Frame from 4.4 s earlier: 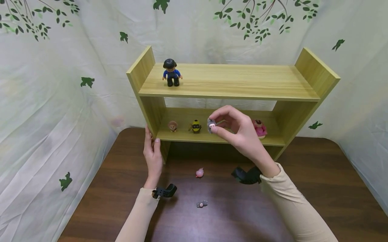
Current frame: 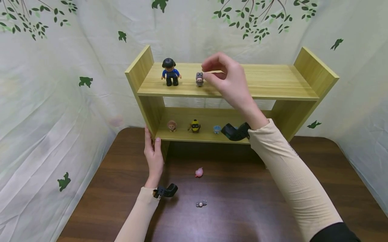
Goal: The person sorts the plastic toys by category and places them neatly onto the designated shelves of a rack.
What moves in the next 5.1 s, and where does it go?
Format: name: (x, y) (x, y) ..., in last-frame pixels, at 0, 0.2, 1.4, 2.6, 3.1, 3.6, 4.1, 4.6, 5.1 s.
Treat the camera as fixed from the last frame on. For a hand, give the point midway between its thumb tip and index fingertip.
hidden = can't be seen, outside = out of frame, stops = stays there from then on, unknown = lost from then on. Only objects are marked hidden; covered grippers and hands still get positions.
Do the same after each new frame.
right hand: (197, 71) (200, 71) (208, 114) (195, 166) (192, 170) (190, 171) (191, 174) (194, 175) (190, 173)

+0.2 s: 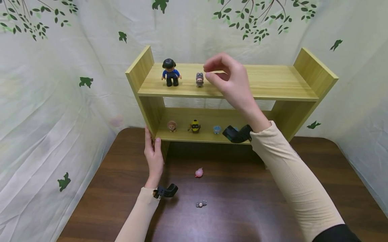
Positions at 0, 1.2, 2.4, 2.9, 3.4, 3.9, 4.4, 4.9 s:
right hand: (200, 71) (208, 115) (195, 166) (192, 170) (190, 171) (191, 175) (194, 175) (190, 173)

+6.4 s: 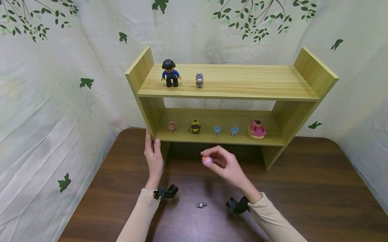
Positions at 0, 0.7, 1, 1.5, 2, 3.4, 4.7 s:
pink duck toy: (207, 161) (214, 151) (216, 147) (223, 131) (227, 115) (231, 77) (225, 80)
right hand: (200, 161) (207, 150) (209, 146) (216, 131) (220, 116) (222, 76) (215, 79)

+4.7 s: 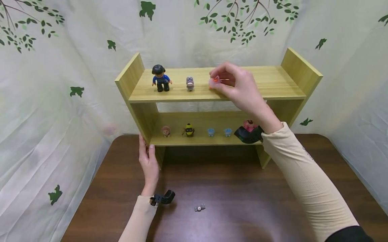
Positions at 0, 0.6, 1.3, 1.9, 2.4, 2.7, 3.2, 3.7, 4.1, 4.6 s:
right hand: (205, 81) (208, 82) (209, 82) (208, 79) (206, 79) (206, 80) (206, 79) (211, 78) (220, 84) (226, 100)

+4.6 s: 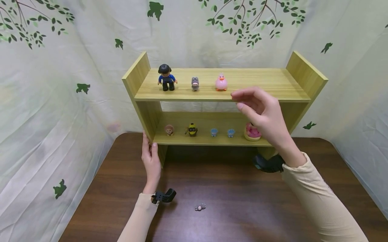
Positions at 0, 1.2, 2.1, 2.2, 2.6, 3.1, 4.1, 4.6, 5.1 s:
small gray bunny figurine: (200, 208) (200, 208) (200, 208) (200, 208) (200, 208) (200, 208) (202, 202) (210, 185) (219, 172)
right hand: (231, 101) (213, 154) (199, 192) (198, 195) (196, 203) (192, 209) (194, 202) (202, 185) (212, 172)

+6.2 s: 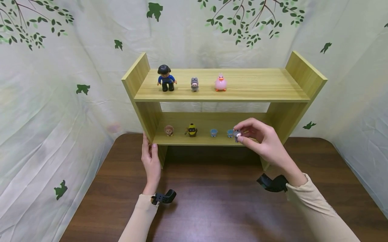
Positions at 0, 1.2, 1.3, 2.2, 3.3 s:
small gray bunny figurine: (238, 135) (259, 88) (260, 86) (260, 80) (257, 84)
right hand: (231, 135) (253, 87) (254, 85) (254, 77) (252, 80)

